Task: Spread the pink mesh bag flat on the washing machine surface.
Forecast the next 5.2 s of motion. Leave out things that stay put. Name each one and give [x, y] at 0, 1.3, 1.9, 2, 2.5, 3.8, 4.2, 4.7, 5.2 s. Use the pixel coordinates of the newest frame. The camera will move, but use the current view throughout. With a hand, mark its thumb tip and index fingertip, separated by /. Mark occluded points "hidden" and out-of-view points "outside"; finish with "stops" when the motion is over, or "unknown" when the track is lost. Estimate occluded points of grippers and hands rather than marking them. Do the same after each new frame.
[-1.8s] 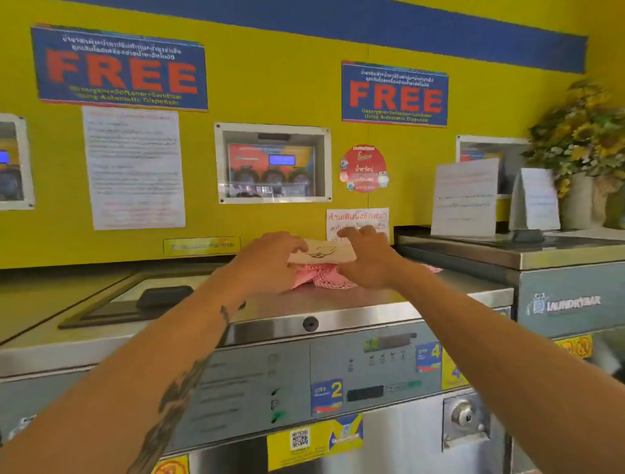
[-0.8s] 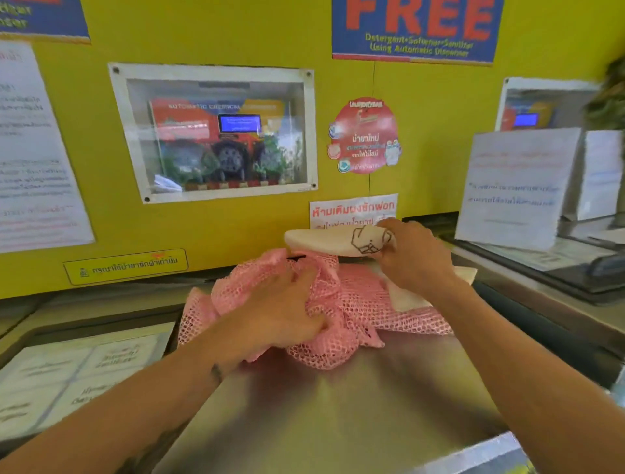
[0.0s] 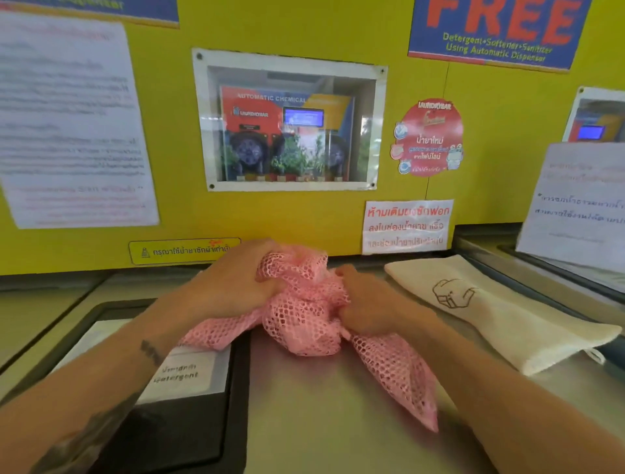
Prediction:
pink mesh bag: [278, 308] [290, 315] [262, 366] [268, 357] [253, 323] [304, 347] [233, 346] [238, 337] [231, 315]
pink mesh bag: [386, 357] [465, 281] stops
left hand: [291, 280]/[296, 254] [273, 286]/[295, 278] [238, 298]/[278, 275] [265, 269]/[276, 256] [218, 289]/[226, 235] [250, 314]/[278, 275] [164, 285]/[183, 298] [217, 343]/[228, 288] [229, 335]/[225, 285]
right hand: [336, 318]/[333, 279] [327, 323]/[312, 276] [302, 302]/[302, 309] [324, 275]/[322, 283] [378, 274]/[381, 268] [327, 280]/[317, 268] [347, 285]/[351, 288] [337, 298]/[328, 295] [333, 257]/[330, 259]

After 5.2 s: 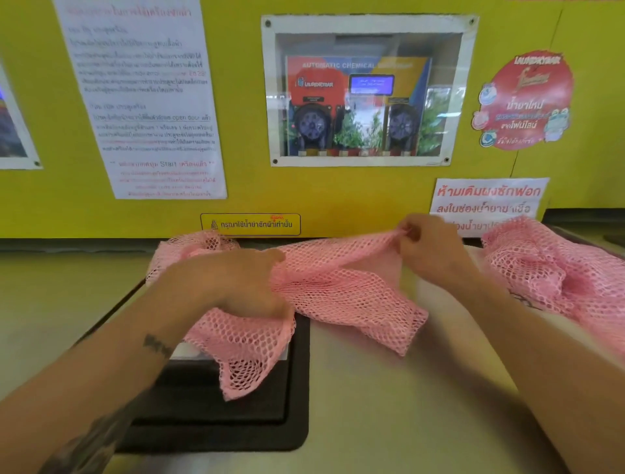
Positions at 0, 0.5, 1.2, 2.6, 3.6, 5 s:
pink mesh bag: [293, 288] [305, 340] [330, 347] [222, 374] [161, 397] [232, 443]
left hand: [291, 307]/[287, 259] [235, 244]/[225, 267] [339, 329]/[320, 289] [160, 278]/[184, 243] [152, 253]/[170, 259] [241, 341]/[242, 326]
right hand: [398, 238]/[394, 240] [426, 222]/[399, 222] [367, 273]/[365, 276] [238, 377]/[215, 309] [290, 317]/[306, 277] [385, 379]/[385, 321]

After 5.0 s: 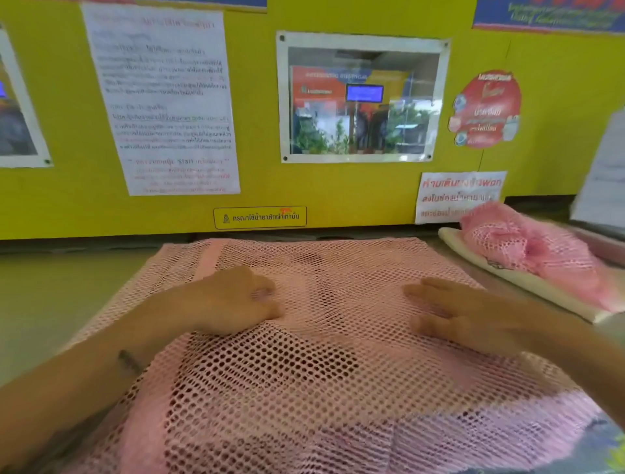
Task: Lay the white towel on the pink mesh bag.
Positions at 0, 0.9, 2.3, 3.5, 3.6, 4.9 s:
pink mesh bag: [327, 352] [333, 408] stops
pink mesh bag: [537, 254] [550, 260] [329, 254] [391, 226] [394, 234] [383, 283]
left hand: [292, 302]/[280, 297] [466, 249]/[454, 218] [299, 260]/[278, 206] [241, 169]/[264, 144] [213, 159]/[232, 136] [276, 273]/[267, 275]
right hand: [410, 321]/[399, 284] [524, 224]/[512, 224] [375, 257]/[361, 248] [441, 199]/[431, 200] [455, 185]/[444, 185] [342, 218]/[320, 218]

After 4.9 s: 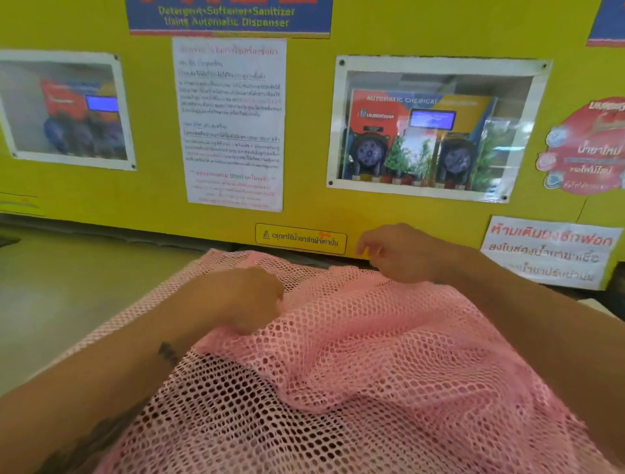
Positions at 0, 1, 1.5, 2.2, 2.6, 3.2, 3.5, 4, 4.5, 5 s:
pink mesh bag: [400, 347] [251, 342] [234, 386] [241, 374] [335, 376] [366, 339] [363, 342] [327, 327] [371, 399] [372, 383]
left hand: [285, 306]/[280, 304] outside [94, 370]/[80, 362] [180, 307]/[185, 289] [392, 436]/[397, 376] [325, 294]/[331, 297] [346, 310]/[333, 317] [394, 348]/[387, 350] [446, 316]/[459, 335] [468, 450]/[446, 372]
right hand: [375, 255]/[352, 252] [259, 213]/[264, 214] [239, 282]/[236, 275] [265, 280]/[251, 261] [456, 331]/[428, 301] [488, 291]/[471, 286] [440, 358]/[409, 290] [460, 330]/[449, 320] [480, 293]/[475, 300] [466, 299]/[472, 307]

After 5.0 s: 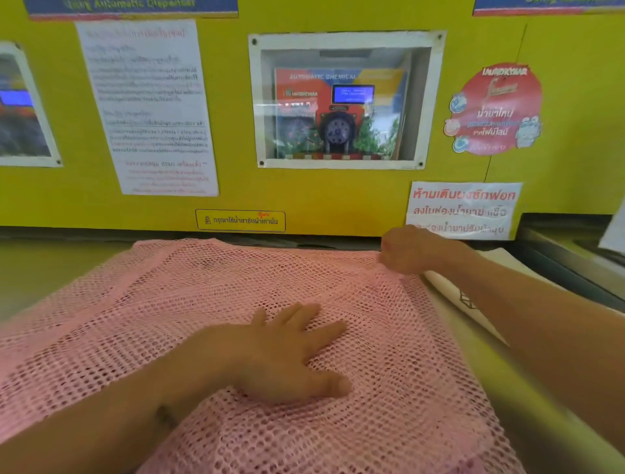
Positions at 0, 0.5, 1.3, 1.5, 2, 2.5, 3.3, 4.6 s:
pink mesh bag: [303, 376] [303, 376] [303, 376] [303, 376] [303, 376] [189, 361] [194, 340] [171, 360]
pink mesh bag: [283, 337] [280, 338] [249, 341] [247, 328] [247, 328] [242, 352] hidden hidden
left hand: [352, 378]/[352, 321] [255, 251]/[266, 243] [204, 264]/[199, 254] [230, 262]/[236, 242] outside/[495, 381] [462, 413]/[499, 421] outside [119, 298]/[122, 282]
right hand: [387, 260]/[394, 267] [379, 251]/[384, 241] [330, 284]/[343, 264] [377, 276]/[372, 258] [452, 284]/[426, 265] [421, 298]/[391, 284] [174, 195]/[176, 197] [188, 215]/[187, 210]

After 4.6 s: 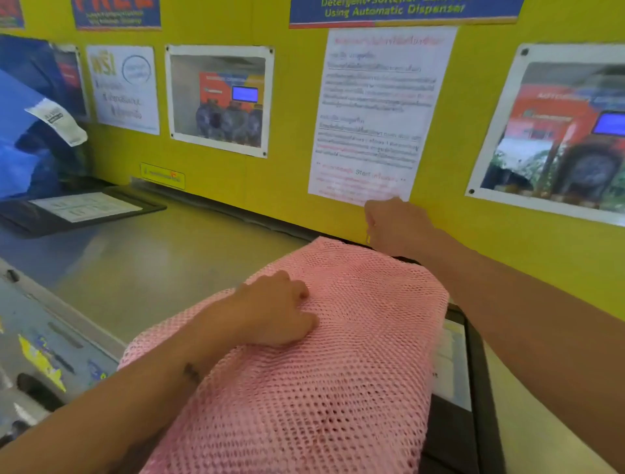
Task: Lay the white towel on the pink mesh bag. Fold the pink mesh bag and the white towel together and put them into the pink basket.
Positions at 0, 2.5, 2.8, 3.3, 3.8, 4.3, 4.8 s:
white towel with printed drawing: hidden [589, 429] [466, 356] [300, 379] [301, 400] [300, 370] [308, 357]
pink mesh bag: [312, 366] [336, 414] [336, 414] [336, 414] [336, 414] outside [323, 441]
left hand: [325, 309]/[315, 286] [457, 297]/[468, 275] [340, 241]/[375, 270] [78, 318]/[117, 307] [151, 421]/[216, 340] outside/[220, 375] outside
right hand: [381, 232]/[380, 227] [568, 344]/[547, 331] [544, 230]/[512, 215] [314, 300]/[310, 273] [291, 378]/[278, 328] outside/[242, 456] [415, 409]/[367, 412]

